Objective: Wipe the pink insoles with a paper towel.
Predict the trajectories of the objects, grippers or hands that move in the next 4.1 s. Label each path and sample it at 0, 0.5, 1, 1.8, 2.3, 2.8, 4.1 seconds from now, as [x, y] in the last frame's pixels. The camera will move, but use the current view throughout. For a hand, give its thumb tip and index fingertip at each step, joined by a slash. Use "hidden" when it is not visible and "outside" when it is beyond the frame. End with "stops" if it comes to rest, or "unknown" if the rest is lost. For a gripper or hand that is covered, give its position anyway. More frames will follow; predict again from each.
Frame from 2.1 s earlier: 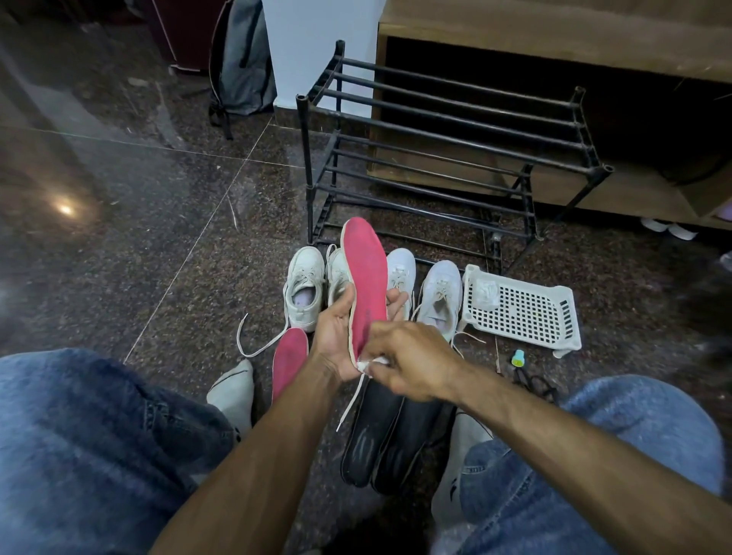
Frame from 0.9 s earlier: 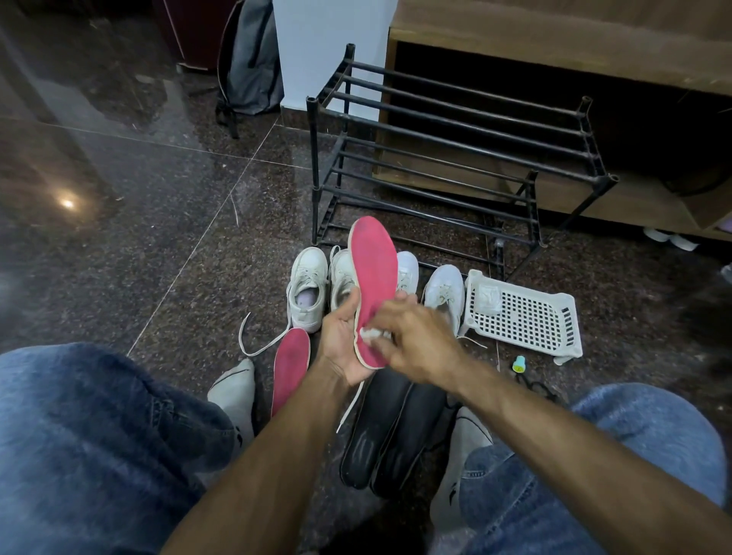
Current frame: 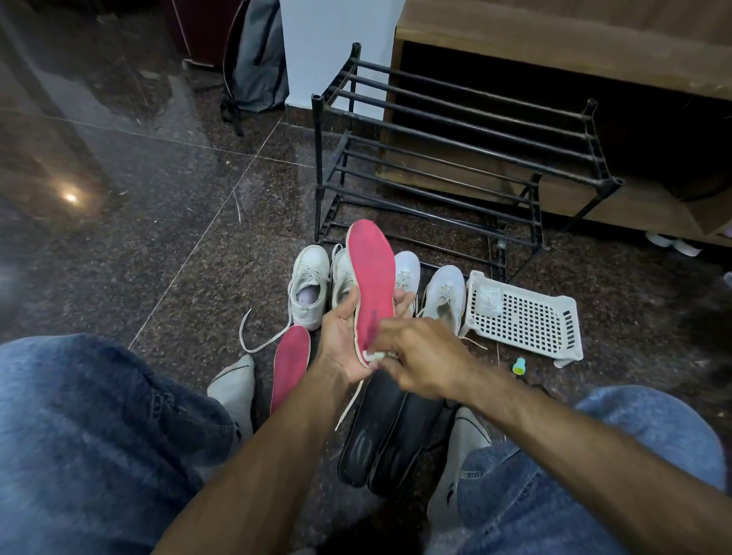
pink insole: [374, 289] [378, 292] [380, 308] [406, 359] [389, 359] [380, 358] [375, 326]
crumpled white paper towel: [374, 356] [379, 331] [378, 320] [393, 295] [380, 297] [379, 304] [382, 341]
left hand: [363, 288]/[405, 301] [366, 295]/[400, 301] [365, 285]/[403, 297] [386, 294]/[414, 296] [365, 285]/[393, 294] [365, 280]/[389, 289] [373, 288]/[408, 307]
right hand: [370, 352]/[359, 343] [377, 328]/[370, 320] [380, 315]/[373, 308] [391, 300]/[389, 295] [373, 294]/[373, 288] [378, 302]/[376, 298] [383, 335]/[378, 332]

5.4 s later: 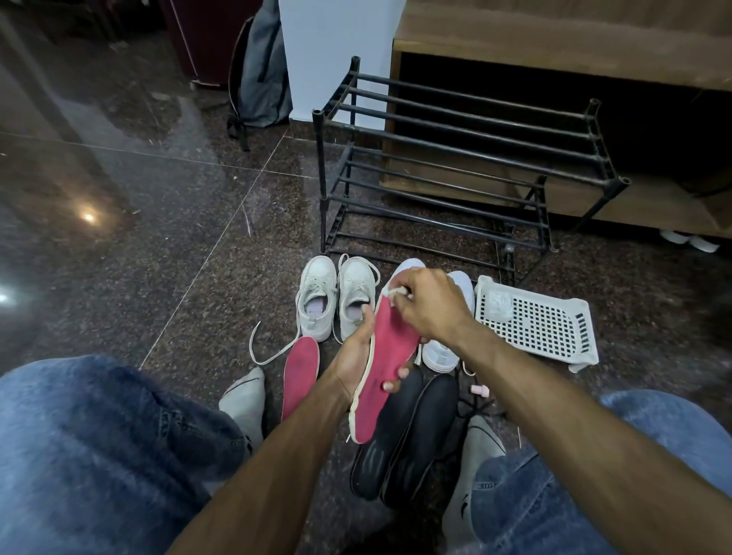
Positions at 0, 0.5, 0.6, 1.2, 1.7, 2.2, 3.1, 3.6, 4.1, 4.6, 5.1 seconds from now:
pink insole: [385, 355] [387, 356] [385, 352] [367, 341] [360, 323] [356, 327] [355, 319] [358, 321] [328, 408] [333, 378] [326, 373]
crumpled white paper towel: [396, 294] [417, 283] [402, 311] [370, 375] [361, 363] [353, 381] [365, 375] [358, 355] [389, 420] [387, 425] [409, 423]
left hand: [370, 303]/[424, 326] [374, 308]/[424, 337] [373, 306]/[416, 330] [340, 304]/[388, 318] [355, 307]/[397, 321] [350, 311]/[389, 325] [344, 309]/[385, 320] [343, 313]/[383, 322] [328, 413]/[325, 412] [319, 402]/[312, 394] [374, 428]/[375, 428]
right hand: [395, 293]/[386, 291] [420, 285]/[413, 282] [402, 313]/[397, 313] [369, 382]/[362, 381] [356, 371]/[352, 369] [344, 387]/[342, 385] [356, 376]/[355, 376] [359, 363]/[347, 365] [386, 420]/[388, 417] [385, 432]/[388, 429] [408, 423]/[409, 424]

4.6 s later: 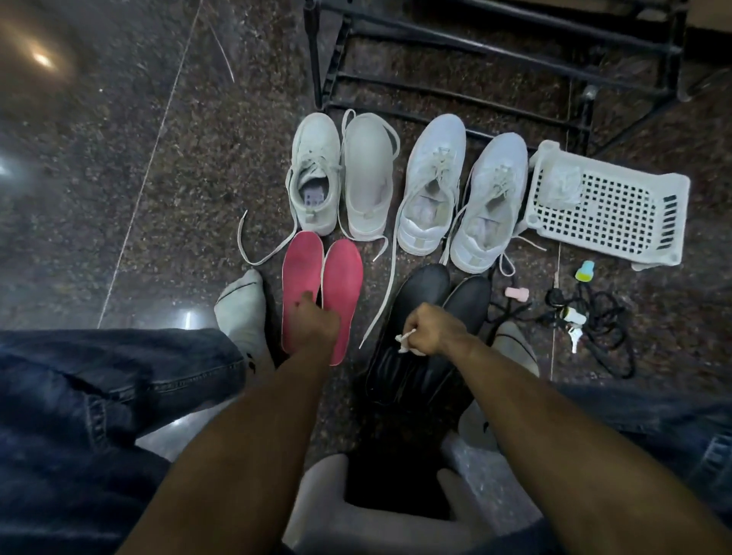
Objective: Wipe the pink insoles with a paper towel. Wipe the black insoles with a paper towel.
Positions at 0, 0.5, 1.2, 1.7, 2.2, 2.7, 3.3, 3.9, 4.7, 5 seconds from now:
crumpled white paper towel: [406, 341] [431, 335] [404, 286] [376, 351] [398, 287] [421, 242] [408, 309] [402, 290] [410, 285] [414, 279]
black insole: [399, 332] [409, 326] [396, 297] [394, 252] [420, 235] [426, 248] [414, 241] [414, 236] [382, 224] [406, 207]
left hand: [327, 312]/[317, 301] [390, 339]/[391, 339] [390, 280]/[419, 285] [376, 241]/[421, 244] [395, 234]/[441, 234] [409, 240]/[458, 245] [396, 233]/[457, 242] [387, 237]/[436, 233] [357, 216]/[432, 233] [389, 236]/[434, 236]
right hand: [403, 347]/[407, 345] [429, 334]/[430, 336] [402, 280]/[397, 273] [381, 351]/[364, 339] [407, 287]/[391, 273] [430, 241]/[416, 224] [413, 300]/[417, 294] [407, 292]/[411, 286] [420, 296]/[414, 280] [415, 274]/[416, 267]

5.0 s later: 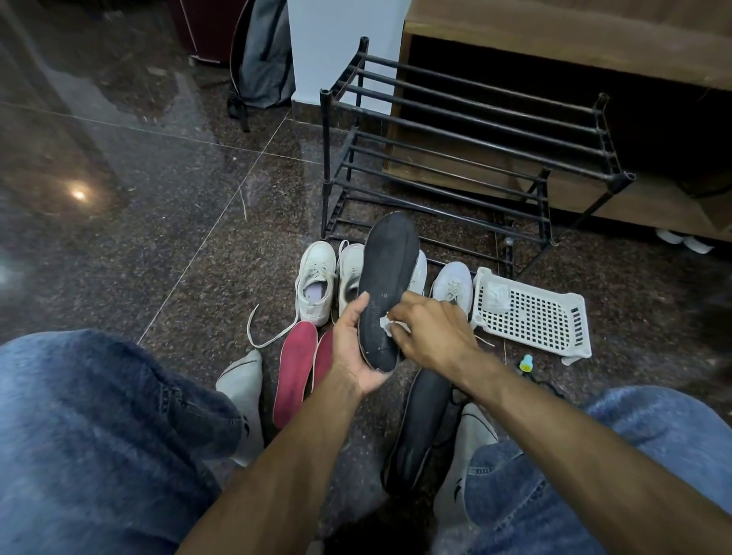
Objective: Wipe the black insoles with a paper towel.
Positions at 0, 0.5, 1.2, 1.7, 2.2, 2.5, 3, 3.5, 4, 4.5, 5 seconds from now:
crumpled white paper towel: [389, 325] [396, 305] [382, 323] [383, 297] [406, 298] [375, 346] [387, 324] [387, 321] [391, 314] [398, 316] [403, 313]
black insole: [384, 289] [396, 289] [390, 279] [394, 277] [400, 289] [389, 283] [390, 287] [386, 287] [387, 290] [379, 287] [370, 289]
left hand: [374, 298]/[401, 300] [386, 307]/[406, 307] [372, 301]/[404, 299] [381, 299]/[405, 303] [384, 307]/[410, 309] [373, 305]/[406, 304] [373, 304]/[402, 301] [370, 304]/[403, 301] [387, 309]/[410, 308] [399, 326]/[392, 311] [395, 322]/[392, 313]
right hand: [389, 319]/[390, 319] [398, 298]/[397, 299] [384, 317]/[385, 322] [384, 293]/[388, 297] [408, 287]/[406, 292] [385, 349]/[388, 363] [393, 313]/[392, 287] [397, 310]/[388, 295] [399, 312]/[401, 296] [410, 302]/[405, 299] [405, 310]/[411, 312]

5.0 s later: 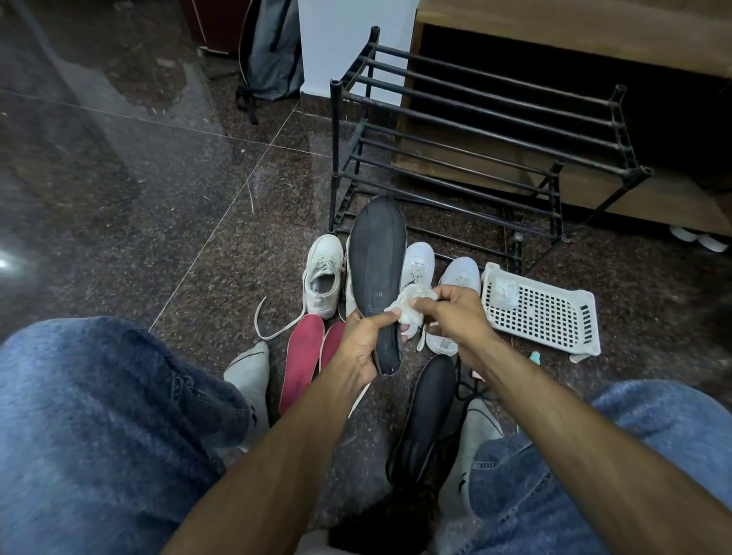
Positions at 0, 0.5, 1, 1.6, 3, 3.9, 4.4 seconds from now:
crumpled white paper towel: [412, 307] [379, 319] [384, 334] [401, 290] [383, 307] [385, 317] [380, 360]
black insole: [379, 283] [382, 287] [398, 284] [408, 285] [410, 285] [397, 277] [394, 273]
left hand: [403, 316]/[400, 306] [369, 287]/[409, 300] [382, 293]/[422, 303] [388, 293]/[421, 299] [382, 289]/[429, 307] [369, 281]/[413, 293] [365, 279]/[409, 296]
right hand: [413, 304]/[420, 306] [392, 349]/[373, 314] [402, 342]/[390, 340] [405, 285]/[402, 287] [392, 307]/[392, 314] [396, 320]/[400, 328] [389, 366]/[398, 372]

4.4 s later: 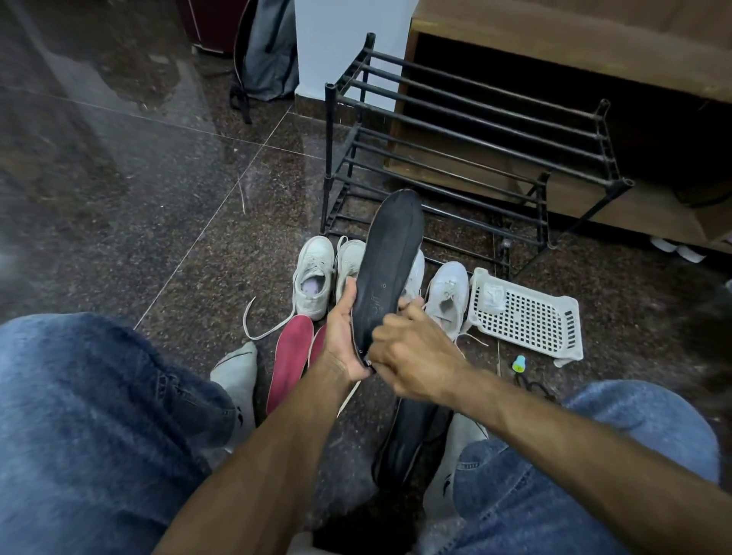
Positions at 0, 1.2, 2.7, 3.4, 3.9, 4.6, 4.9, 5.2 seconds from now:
crumpled white paper towel: [368, 360] [370, 301] [385, 295] [416, 278] [388, 316] [374, 339] [396, 277] [382, 341]
black insole: [384, 275] [387, 334] [390, 348] [391, 360] [378, 353] [371, 349] [383, 349] [373, 338]
left hand: [355, 280]/[399, 298] [366, 276]/[409, 287] [399, 318]/[420, 318] [399, 321]/[430, 324] [377, 299]/[403, 304] [359, 295]/[397, 298] [378, 293]/[398, 291] [372, 289]/[401, 296]
right hand: [378, 366]/[387, 373] [378, 304]/[384, 308] [392, 295]/[385, 291] [419, 267]/[415, 266] [389, 310]/[385, 312] [381, 344]/[367, 321] [400, 275]/[405, 276] [381, 338]/[385, 338]

